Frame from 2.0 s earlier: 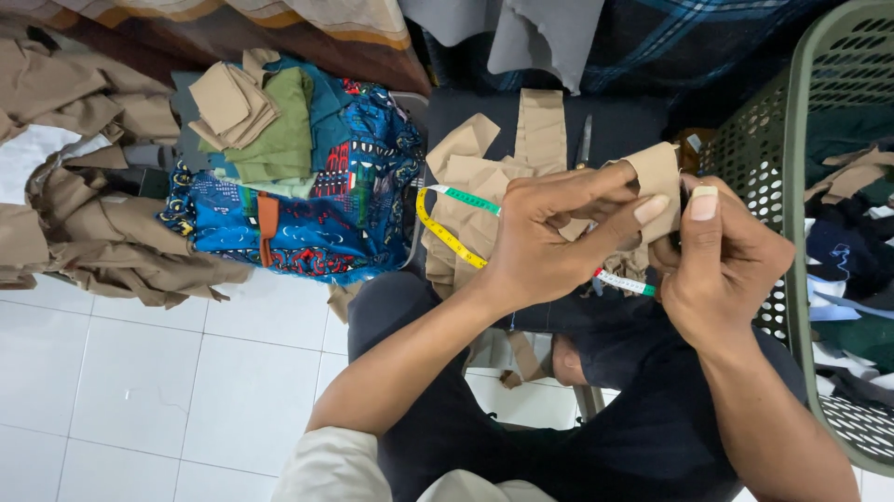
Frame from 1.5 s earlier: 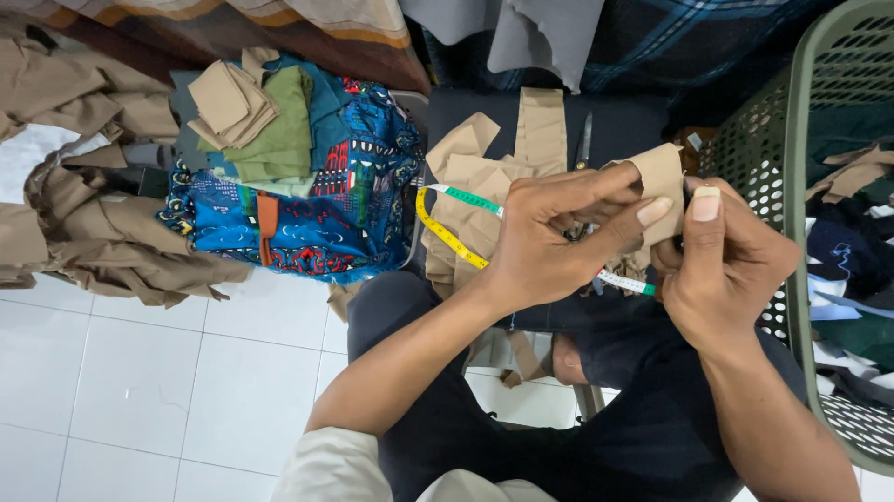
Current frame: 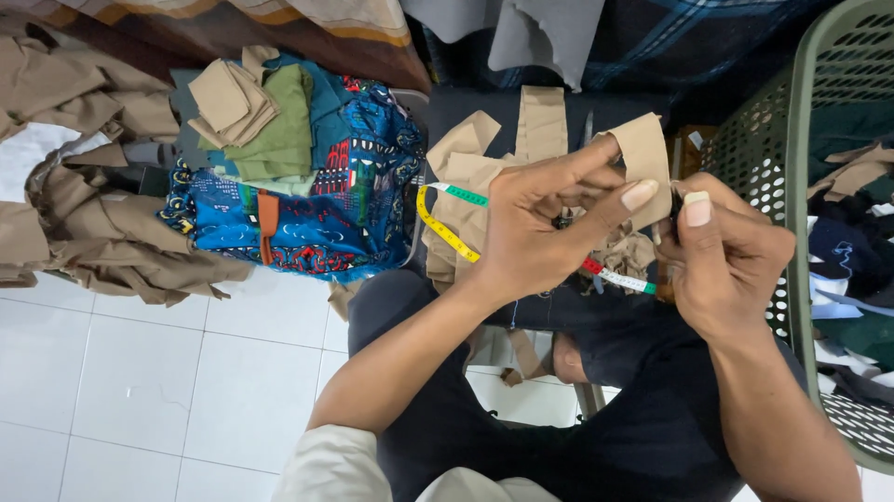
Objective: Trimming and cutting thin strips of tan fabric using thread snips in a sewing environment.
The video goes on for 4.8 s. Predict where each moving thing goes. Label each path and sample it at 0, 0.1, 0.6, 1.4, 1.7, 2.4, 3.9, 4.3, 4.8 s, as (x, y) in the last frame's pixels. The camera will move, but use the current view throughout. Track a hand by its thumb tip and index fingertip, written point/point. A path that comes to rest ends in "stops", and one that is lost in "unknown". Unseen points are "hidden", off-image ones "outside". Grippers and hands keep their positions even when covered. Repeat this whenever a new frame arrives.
tan fabric strip: (647, 159) (648, 161) (649, 161) (653, 163) (679, 171) (639, 159) stops
black thread snips: (676, 208) (677, 208) (676, 203) (692, 210) (731, 211) (699, 218) (676, 207) (673, 200) (673, 199)
left hand: (634, 203)/(620, 139) (640, 206)/(625, 142) (643, 200)/(625, 144) (645, 205)/(628, 144) (664, 243)/(671, 163) (635, 190)/(637, 159) (643, 194)/(618, 148) stops
right hand: (692, 202)/(671, 263) (690, 199)/(665, 259) (690, 197)/(664, 260) (718, 190)/(700, 255) (678, 185)/(715, 252) (738, 191)/(665, 193) (697, 193)/(677, 265) (688, 189)/(673, 265) (687, 186)/(670, 264)

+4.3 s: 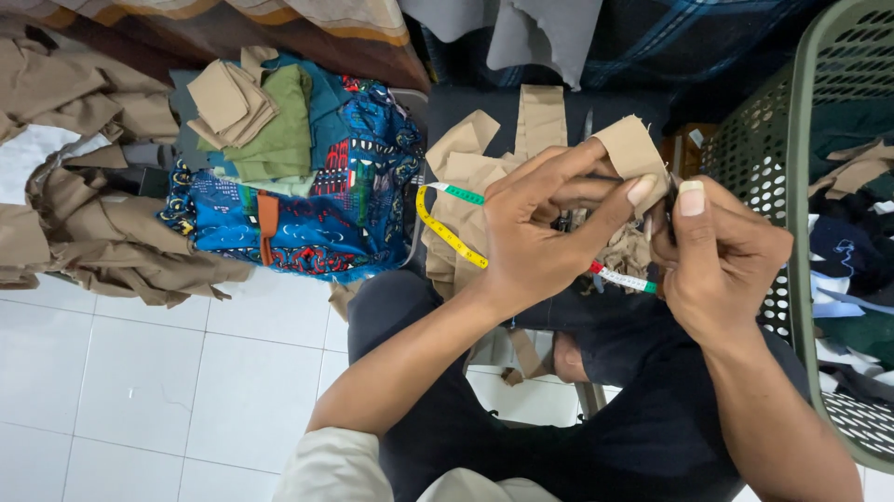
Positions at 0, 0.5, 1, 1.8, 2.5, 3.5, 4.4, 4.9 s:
right hand: (687, 190)/(672, 265) (686, 187)/(669, 265) (690, 186)/(670, 262) (689, 186)/(678, 268) (709, 186)/(680, 253) (709, 196)/(703, 261) (697, 196)/(664, 263) (697, 191)/(655, 259)

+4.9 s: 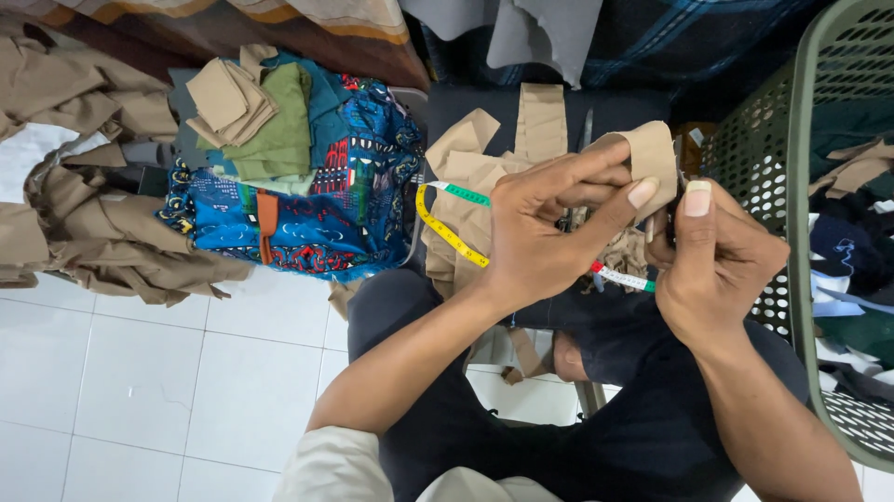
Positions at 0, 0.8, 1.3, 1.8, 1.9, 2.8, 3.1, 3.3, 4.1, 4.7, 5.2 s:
tan fabric strip: (654, 160) (664, 168) (666, 168) (671, 171) (671, 171) (672, 172) (673, 172) (672, 172) (677, 173) (624, 157) (625, 155)
black thread snips: (680, 197) (686, 193) (686, 193) (691, 188) (693, 185) (692, 188) (694, 187) (693, 187) (737, 194) (690, 223) (702, 213)
left hand: (643, 198)/(629, 147) (648, 204)/(640, 155) (652, 204)/(642, 152) (657, 208)/(650, 158) (659, 207)/(650, 159) (658, 210)/(650, 160) (658, 210)/(649, 159) (659, 209)/(651, 159) (662, 218)/(659, 163) (635, 184)/(642, 168) (645, 196)/(636, 153)
right hand: (698, 189)/(655, 258) (705, 189)/(666, 258) (705, 186)/(664, 256) (713, 185)/(681, 261) (713, 184)/(675, 260) (712, 185)/(670, 256) (712, 184)/(674, 261) (714, 182)/(679, 263) (709, 189)/(692, 219) (644, 200)/(648, 229) (655, 193)/(662, 215)

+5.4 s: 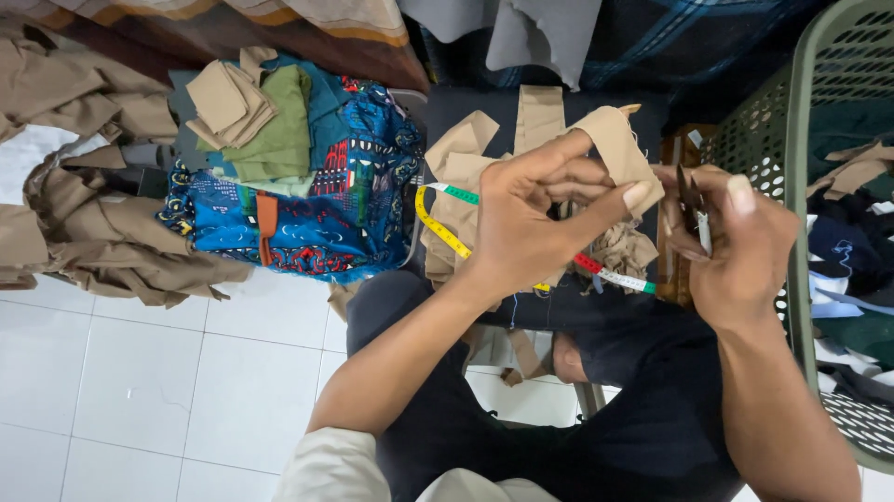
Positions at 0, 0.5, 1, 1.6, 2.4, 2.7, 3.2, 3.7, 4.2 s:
black thread snips: (694, 208) (673, 210) (669, 208) (668, 207) (666, 201) stops
left hand: (641, 201)/(633, 138) (637, 209)/(619, 141) (636, 205)/(618, 154) (643, 202)/(632, 147) (644, 201)/(630, 130) (644, 201)/(634, 140) (643, 202)/(629, 136) (644, 203)/(629, 154) (647, 206)/(633, 150)
right hand: (732, 186)/(661, 173) (694, 188)/(693, 264) (689, 188)/(688, 264) (690, 192)/(683, 266) (682, 184)/(668, 260) (687, 187)/(675, 262) (683, 181)/(671, 264) (682, 181)/(671, 267) (682, 178)/(667, 257)

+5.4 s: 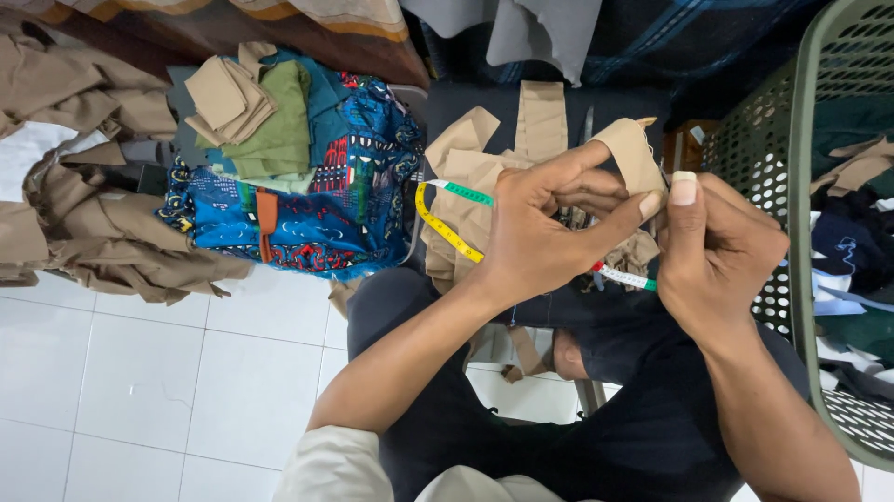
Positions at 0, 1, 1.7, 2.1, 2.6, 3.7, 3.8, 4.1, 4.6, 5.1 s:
tan fabric strip: (637, 160) (630, 157) (635, 151) (638, 151) (640, 152) (616, 136) (616, 135) (615, 134) (617, 135) (641, 151)
black thread snips: (666, 191) (686, 198) (706, 207) (704, 207) (719, 208) (656, 176) (657, 176) (651, 175) (655, 175) (676, 192)
left hand: (651, 209)/(642, 151) (647, 203)/(632, 161) (630, 204)/(613, 125) (631, 204)/(616, 135) (634, 201)/(621, 135) (617, 173)/(594, 107) (617, 172)/(592, 106) (616, 172)/(591, 103) (619, 172)/(596, 106) (637, 200)/(621, 129)
right hand: (683, 177)/(666, 255) (720, 183)/(656, 177) (647, 188)/(675, 225) (647, 184)/(641, 180) (664, 173)/(651, 198) (674, 180)/(639, 183) (672, 181)/(642, 176) (667, 184)/(644, 171) (670, 181)/(644, 177) (701, 186)/(654, 156)

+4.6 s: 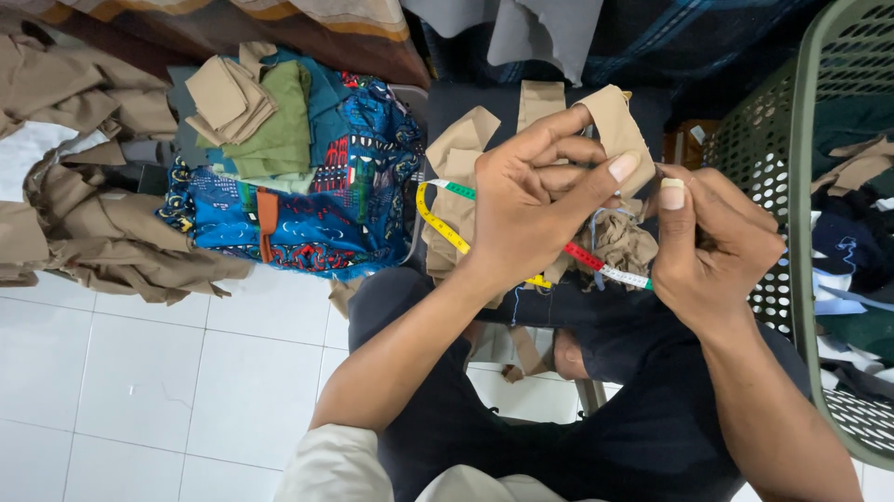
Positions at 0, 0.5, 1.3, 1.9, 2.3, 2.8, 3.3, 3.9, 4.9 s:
tan fabric strip: (620, 134) (645, 150) (675, 161) (653, 151) (645, 144) (645, 143) (646, 144) (646, 144) (683, 157)
black thread snips: (658, 174) (680, 192) (738, 204) (695, 207) (670, 187) (667, 185) (667, 184) (676, 183) (738, 204)
left hand: (623, 172)/(599, 105) (640, 199)/(625, 128) (660, 226)/(665, 148) (636, 189)/(629, 127) (632, 182)/(618, 124) (633, 182)/(620, 122) (636, 184)/(621, 123) (633, 185)/(620, 124) (656, 213)/(665, 151)
right hand: (673, 180)/(647, 176) (705, 185)/(658, 156) (684, 178)/(725, 254) (716, 188)/(664, 186) (691, 183)/(663, 252) (683, 181)/(656, 245) (682, 180)/(650, 237) (698, 183)/(672, 253) (681, 173)/(681, 199)

